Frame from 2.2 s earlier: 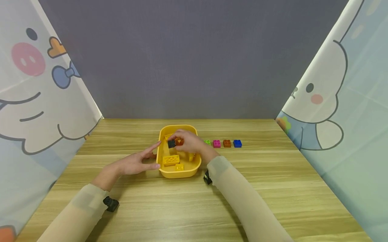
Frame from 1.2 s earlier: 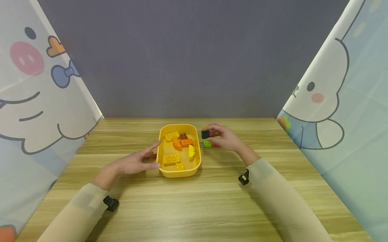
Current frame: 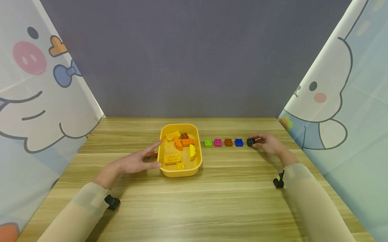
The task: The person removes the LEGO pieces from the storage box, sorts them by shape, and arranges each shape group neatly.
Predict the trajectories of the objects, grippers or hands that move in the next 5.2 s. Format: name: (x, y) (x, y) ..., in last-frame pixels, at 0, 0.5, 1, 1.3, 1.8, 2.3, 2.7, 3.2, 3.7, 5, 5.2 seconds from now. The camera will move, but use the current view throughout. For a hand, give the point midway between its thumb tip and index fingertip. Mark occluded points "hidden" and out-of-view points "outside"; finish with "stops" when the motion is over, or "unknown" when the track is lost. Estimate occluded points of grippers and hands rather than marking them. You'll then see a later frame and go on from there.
right hand: (253, 143) (253, 142) (253, 142) (253, 140) (239, 130) (200, 131) (184, 131) (182, 137) (179, 140) (178, 140) (178, 137)

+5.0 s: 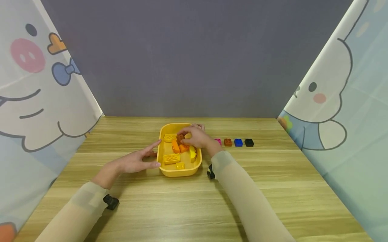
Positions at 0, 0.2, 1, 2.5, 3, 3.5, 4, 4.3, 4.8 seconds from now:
brown square brick: (180, 138) (181, 135) (199, 131) (260, 138) (260, 142) stops
right hand: (177, 139) (177, 136) (197, 133) (263, 138) (263, 143) (263, 143) (263, 142) (264, 141) (261, 136)

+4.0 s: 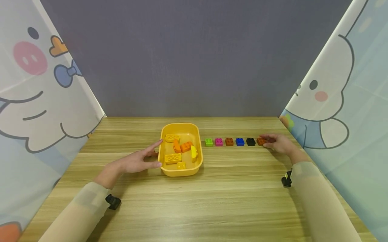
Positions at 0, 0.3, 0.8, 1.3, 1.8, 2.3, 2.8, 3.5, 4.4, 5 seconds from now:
yellow curved brick: (173, 158) (173, 158) (173, 158) (173, 158) (173, 158) (173, 158) (172, 159) (174, 154) (183, 138) (216, 142)
right hand: (265, 141) (265, 140) (262, 135) (236, 138) (203, 141) (176, 148) (169, 161) (170, 156) (182, 141) (217, 144)

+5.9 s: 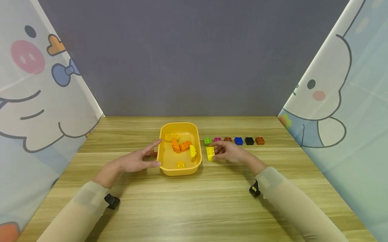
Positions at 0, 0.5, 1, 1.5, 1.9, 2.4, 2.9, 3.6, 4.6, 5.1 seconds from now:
yellow curved brick: (181, 165) (181, 165) (181, 165) (181, 165) (181, 165) (181, 165) (180, 165) (178, 164) (208, 138) (218, 142)
right hand: (210, 154) (210, 155) (210, 155) (210, 145) (192, 146) (178, 158) (179, 169) (177, 167) (207, 139) (219, 134)

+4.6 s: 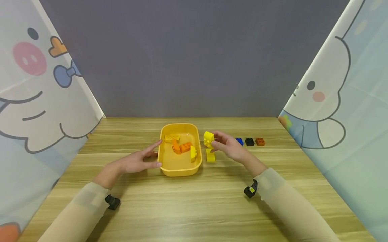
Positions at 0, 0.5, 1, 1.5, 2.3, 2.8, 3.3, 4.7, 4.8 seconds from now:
yellow curved brick: (209, 139) (218, 142) (222, 143) (225, 153) (221, 154) stops
right hand: (207, 140) (220, 135) (222, 144) (225, 154) (221, 155) (221, 154) (220, 147) (170, 145) (170, 146)

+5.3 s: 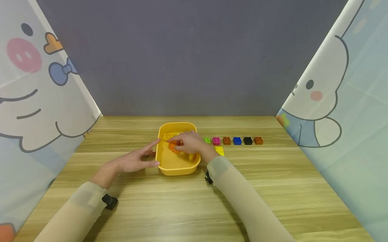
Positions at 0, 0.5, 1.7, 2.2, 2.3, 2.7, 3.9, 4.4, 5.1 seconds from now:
orange curved brick: (173, 146) (172, 142) (199, 131) (224, 139) (227, 141) (231, 150) (231, 152) stops
right hand: (168, 146) (170, 144) (198, 131) (224, 140) (228, 142) (233, 151) (232, 152) (232, 153) (235, 148)

